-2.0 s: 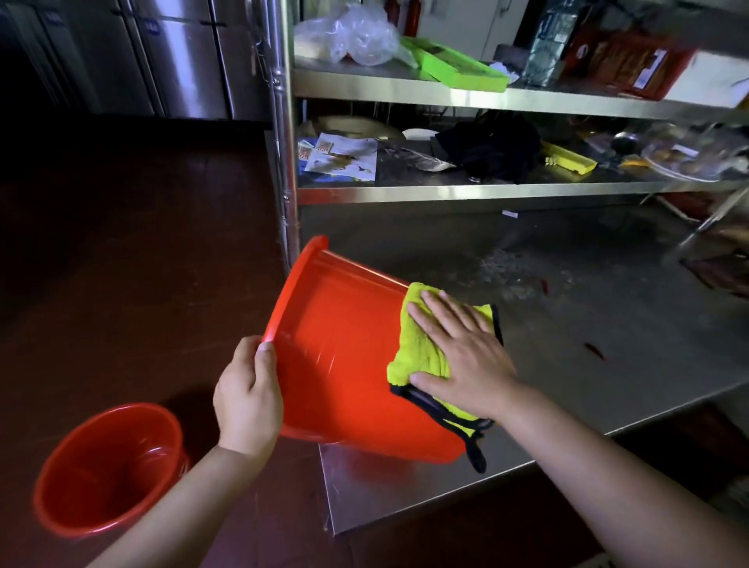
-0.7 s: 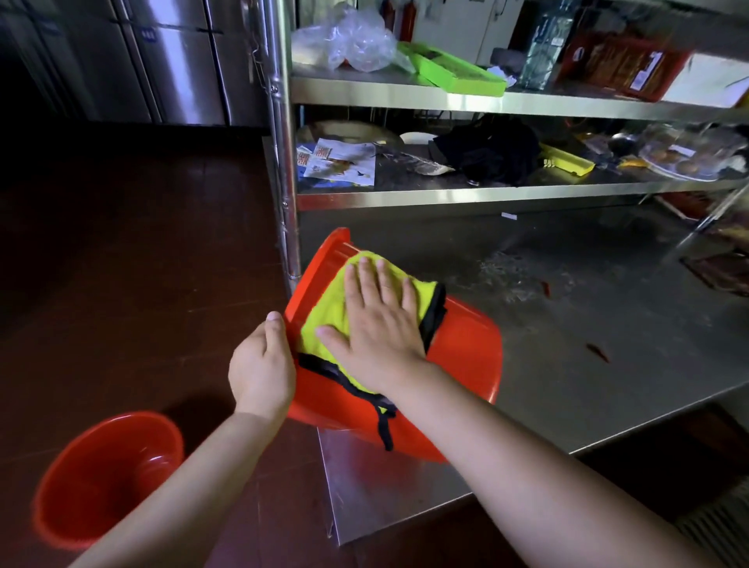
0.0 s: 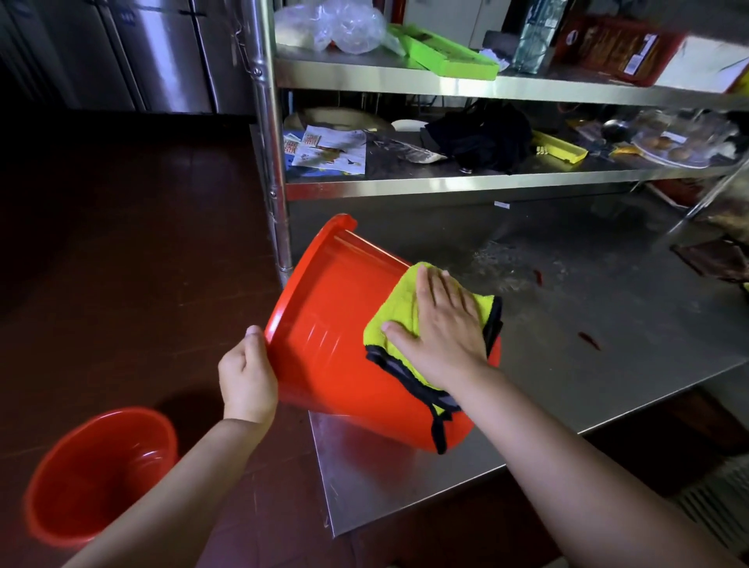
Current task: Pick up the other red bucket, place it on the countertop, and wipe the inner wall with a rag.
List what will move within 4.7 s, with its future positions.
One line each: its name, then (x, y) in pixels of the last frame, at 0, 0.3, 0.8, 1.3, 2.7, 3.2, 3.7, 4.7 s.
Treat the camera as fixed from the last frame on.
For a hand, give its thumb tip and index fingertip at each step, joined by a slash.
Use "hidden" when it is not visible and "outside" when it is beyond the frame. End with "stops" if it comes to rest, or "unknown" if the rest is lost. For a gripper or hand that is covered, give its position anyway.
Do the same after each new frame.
red plastic bucket: (369, 340) (370, 344) (362, 349) (378, 337) (374, 355) (383, 363) (382, 365) (385, 358)
yellow rag with black trim: (429, 337) (342, 306) (420, 352) (348, 309) (414, 363) (360, 328) (463, 370) (464, 374)
left hand: (250, 328)/(261, 372) (242, 335)/(256, 377) (257, 285)/(267, 319) (269, 283)/(280, 315) (295, 276)/(305, 302) (285, 290)/(297, 315) (288, 306)/(289, 340) (305, 288)/(300, 319)
right hand: (384, 322)/(422, 263) (292, 301)/(326, 230) (379, 349)/(406, 278) (303, 319)/(324, 244) (375, 382)/(391, 301) (301, 328)/(334, 253) (421, 368)/(446, 300) (423, 372)/(448, 302)

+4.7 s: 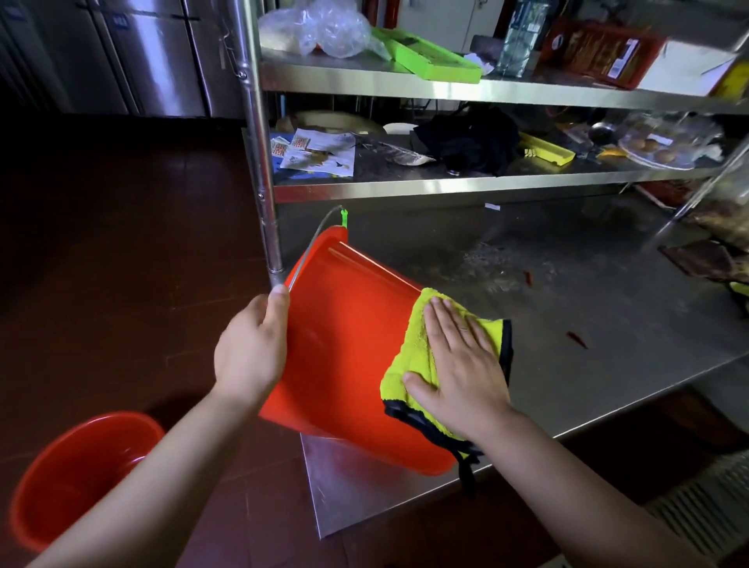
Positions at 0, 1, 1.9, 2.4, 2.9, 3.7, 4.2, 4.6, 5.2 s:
red plastic bucket: (365, 357) (361, 349) (373, 342) (368, 342) (358, 354) (370, 347) (361, 352) (376, 335) (339, 365)
yellow rag with black trim: (445, 372) (457, 369) (366, 324) (349, 339) (369, 296) (381, 351) (410, 352) (411, 391) (415, 409)
left hand: (285, 288)/(282, 319) (247, 304)/(255, 344) (293, 237)/(288, 280) (279, 242)/(272, 274) (248, 264)/(233, 307) (281, 254)/(268, 296) (275, 260)/(263, 300) (316, 236)/(302, 278) (261, 257)/(264, 285)
right hand: (404, 371)/(429, 302) (420, 365)/(444, 298) (322, 337)/(341, 260) (321, 373)/(289, 312) (342, 294)/(323, 241) (347, 363)/(326, 304) (368, 347)/(386, 281) (372, 424)/(361, 361) (387, 393)/(400, 325)

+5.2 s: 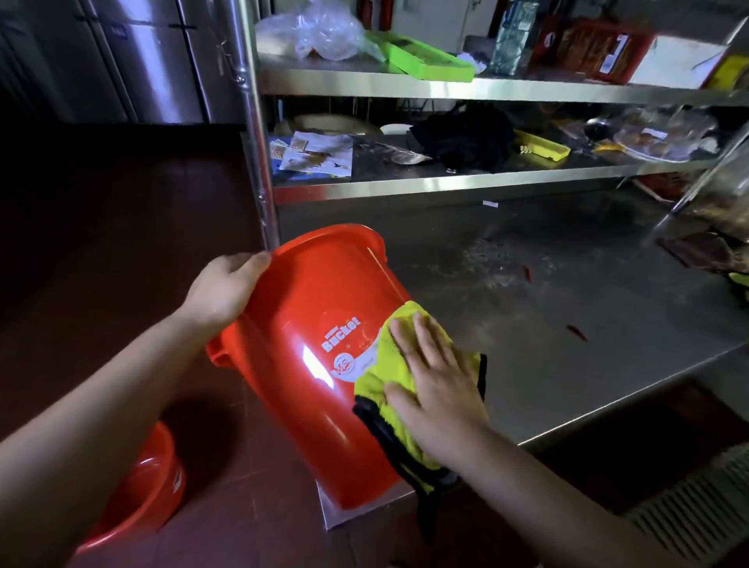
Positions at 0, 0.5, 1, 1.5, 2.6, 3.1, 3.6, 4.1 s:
red plastic bucket: (342, 357) (341, 356) (336, 350) (343, 344) (351, 337) (346, 334) (346, 338) (336, 335)
yellow rag with black trim: (415, 396) (334, 301) (404, 389) (364, 280) (362, 295) (375, 372) (368, 289) (360, 374)
left hand: (264, 253)/(267, 282) (267, 231)/(256, 273) (262, 235)/(257, 263) (256, 235)/(258, 261) (277, 227)/(271, 265) (336, 209)/(330, 218) (337, 212)/(326, 226) (305, 224)/(304, 229)
right hand: (388, 382)/(399, 316) (285, 285)/(319, 227) (384, 414)/(351, 354) (342, 280)/(314, 242) (343, 309)/(305, 278) (365, 405)/(321, 367) (348, 294)/(315, 266) (357, 403)/(306, 379)

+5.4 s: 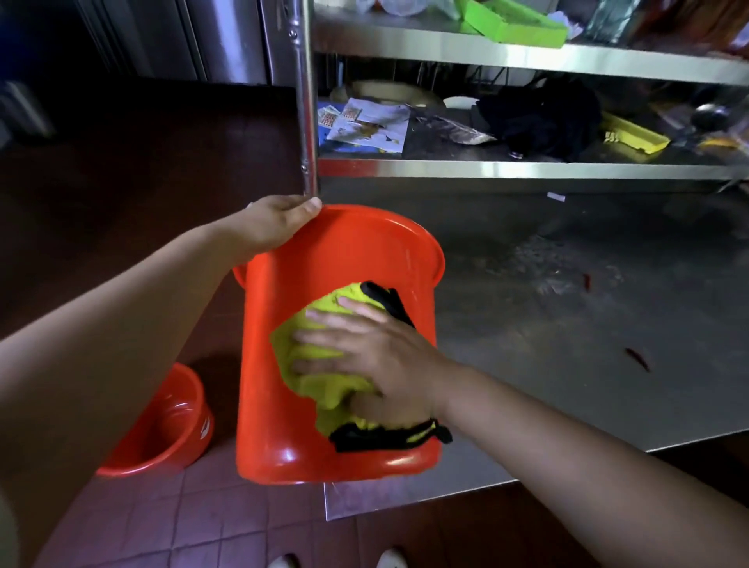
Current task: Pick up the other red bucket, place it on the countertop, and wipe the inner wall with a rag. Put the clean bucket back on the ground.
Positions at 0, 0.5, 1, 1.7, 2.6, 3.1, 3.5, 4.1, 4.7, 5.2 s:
red plastic bucket: (339, 340) (326, 347) (313, 354) (293, 385) (312, 296) (355, 255) (345, 246) (345, 246) (345, 246) (352, 251)
yellow rag with black trim: (351, 367) (329, 321) (332, 371) (327, 366) (371, 344) (440, 379) (456, 395) (514, 416) (505, 419) (505, 419)
left hand: (323, 201)/(320, 203) (242, 225)/(256, 233) (270, 203)/(261, 240) (182, 243)/(176, 290) (306, 262)/(291, 226) (346, 303)/(345, 266) (396, 452)/(395, 424) (453, 400)/(457, 392) (475, 361)/(478, 358) (298, 266)/(281, 278)
right hand: (347, 397)/(295, 360) (305, 340)/(258, 306) (319, 400)/(263, 372) (303, 305)/(293, 256) (385, 306)/(435, 313) (437, 361)/(464, 359) (496, 373)/(518, 388) (569, 417)/(585, 412) (508, 340)/(502, 339) (444, 217)/(462, 204)

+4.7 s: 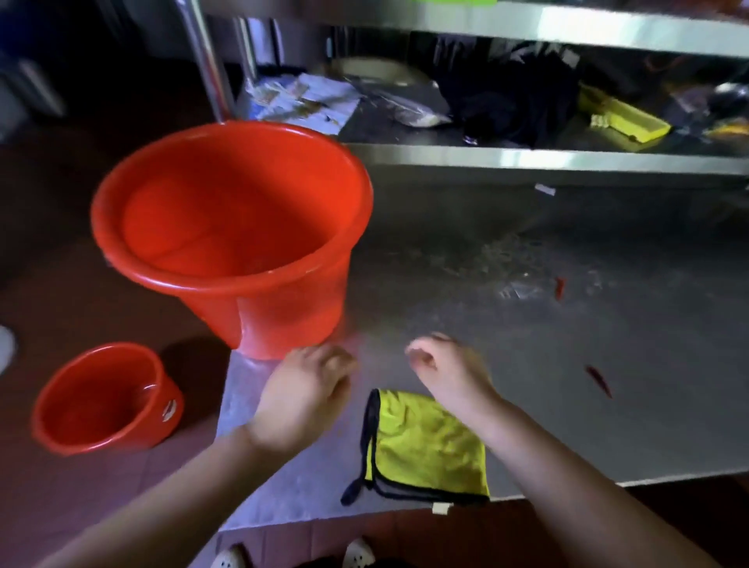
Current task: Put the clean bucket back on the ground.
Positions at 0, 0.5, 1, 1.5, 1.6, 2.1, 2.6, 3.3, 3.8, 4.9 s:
red plastic bucket: (243, 234) (244, 243) (21, 329) (43, 469) (70, 488) (175, 467) (206, 460) stops
red plastic bucket: (105, 398) (105, 398) (105, 398) (105, 398) (105, 398) (105, 398) (105, 398) (105, 398) (98, 393) (228, 347)
left hand: (345, 380)/(355, 376) (115, 261)/(104, 274) outside outside outside (103, 498)/(97, 483) (146, 501)/(140, 482) (62, 462)/(64, 450) (64, 444)/(53, 445) (185, 390)/(190, 370)
right hand: (410, 354)/(405, 352) (315, 209)/(347, 194) (3, 302)/(64, 272) (61, 469)/(105, 445) (95, 482)/(132, 463) (201, 490)/(201, 491) (226, 501)/(228, 495) (155, 432)/(160, 428) (111, 425)/(112, 420) (223, 385)/(226, 380)

